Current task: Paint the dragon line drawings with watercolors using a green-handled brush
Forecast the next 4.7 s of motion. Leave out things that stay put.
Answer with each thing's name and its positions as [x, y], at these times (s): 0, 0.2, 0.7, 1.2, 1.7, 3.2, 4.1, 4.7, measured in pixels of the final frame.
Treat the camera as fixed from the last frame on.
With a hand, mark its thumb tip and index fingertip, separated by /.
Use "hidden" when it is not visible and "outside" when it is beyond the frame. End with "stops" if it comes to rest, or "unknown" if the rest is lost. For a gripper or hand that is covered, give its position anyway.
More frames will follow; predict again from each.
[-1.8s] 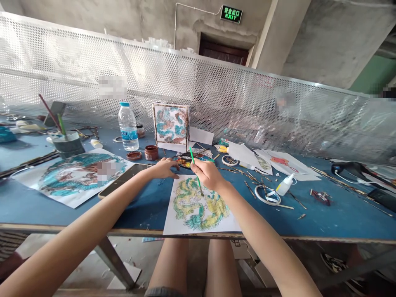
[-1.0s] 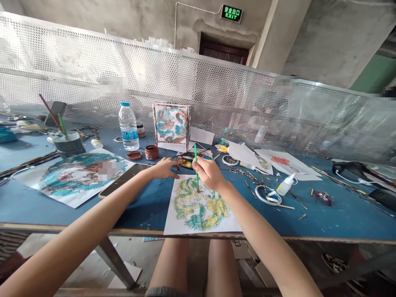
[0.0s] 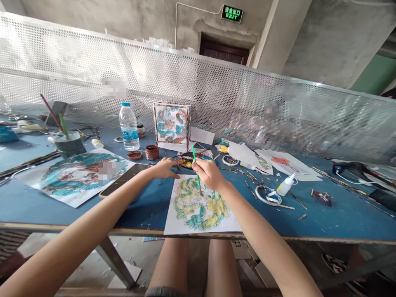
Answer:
green-handled paintbrush: [197, 170] [199, 166] [195, 170] [196, 168] [193, 173] [218, 149] [220, 152] [200, 167]
right hand: [192, 165]/[195, 173] [196, 161]/[196, 169] [192, 164]/[194, 172] [192, 164]/[194, 172] [189, 166]/[192, 175] [220, 147]/[217, 147] [220, 151]/[217, 152] [200, 158]/[199, 165]

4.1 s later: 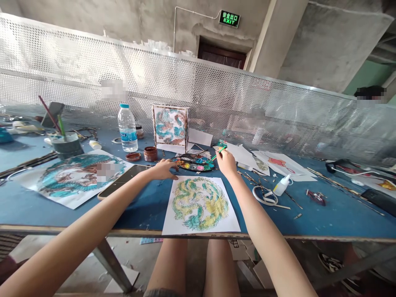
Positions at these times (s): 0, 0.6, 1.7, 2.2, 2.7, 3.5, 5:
green-handled paintbrush: [218, 153] [199, 168] [192, 173] [189, 178] stops
right hand: [218, 152]/[215, 153] [199, 159]/[198, 166] [188, 168]/[189, 176] [186, 170]/[188, 178] stops

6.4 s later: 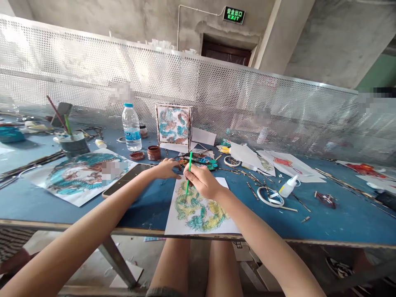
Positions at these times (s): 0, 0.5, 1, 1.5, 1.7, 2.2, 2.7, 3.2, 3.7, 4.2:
green-handled paintbrush: [189, 175] [190, 177] [197, 171] [194, 177] [201, 166] [190, 177] [190, 176] [192, 176] [191, 174] [199, 162]
right hand: [186, 173]/[186, 179] [186, 173]/[188, 180] [194, 165]/[195, 173] [189, 169]/[192, 178] [198, 160]/[198, 169] [186, 172]/[189, 179] [186, 172]/[188, 179] [187, 171]/[190, 178] [188, 171]/[190, 177] [196, 161]/[195, 165]

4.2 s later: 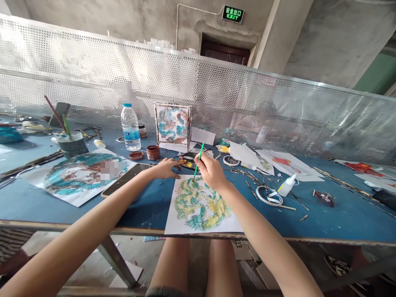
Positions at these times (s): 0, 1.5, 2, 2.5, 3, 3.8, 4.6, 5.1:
green-handled paintbrush: [198, 162] [184, 175] [187, 172] [194, 165] [216, 149] [203, 160] stops
yellow and green dragon drawing sheet: [202, 204] [202, 204] [202, 204] [202, 204] [204, 203] [179, 195] stops
left hand: [180, 178]/[181, 171] [179, 177]/[179, 170] [179, 178]/[180, 170] [180, 176]/[179, 171] [183, 181]/[178, 175] [170, 169]/[171, 164] [170, 170]/[172, 166] [166, 166]/[167, 161]
right hand: [195, 160]/[194, 165] [181, 175]/[179, 179] [184, 171]/[184, 178] [193, 163]/[191, 168] [216, 147]/[213, 150] [201, 158]/[199, 161] [197, 159]/[195, 163] [198, 158]/[196, 162]

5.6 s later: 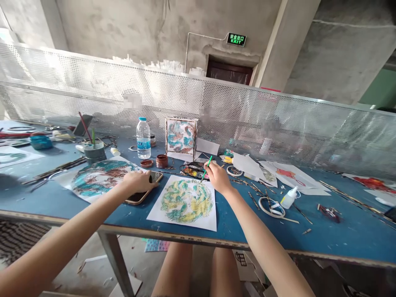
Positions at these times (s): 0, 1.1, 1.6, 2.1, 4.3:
green-handled paintbrush: [207, 168] [207, 168] [207, 168] [206, 170] [214, 163]
smartphone in a tan case: [144, 188] hidden [151, 165] hidden [138, 188]
right hand: [205, 167]/[203, 168] [206, 166]/[204, 168] [205, 166]/[203, 168] [205, 167]/[203, 169] [214, 161]/[211, 162]

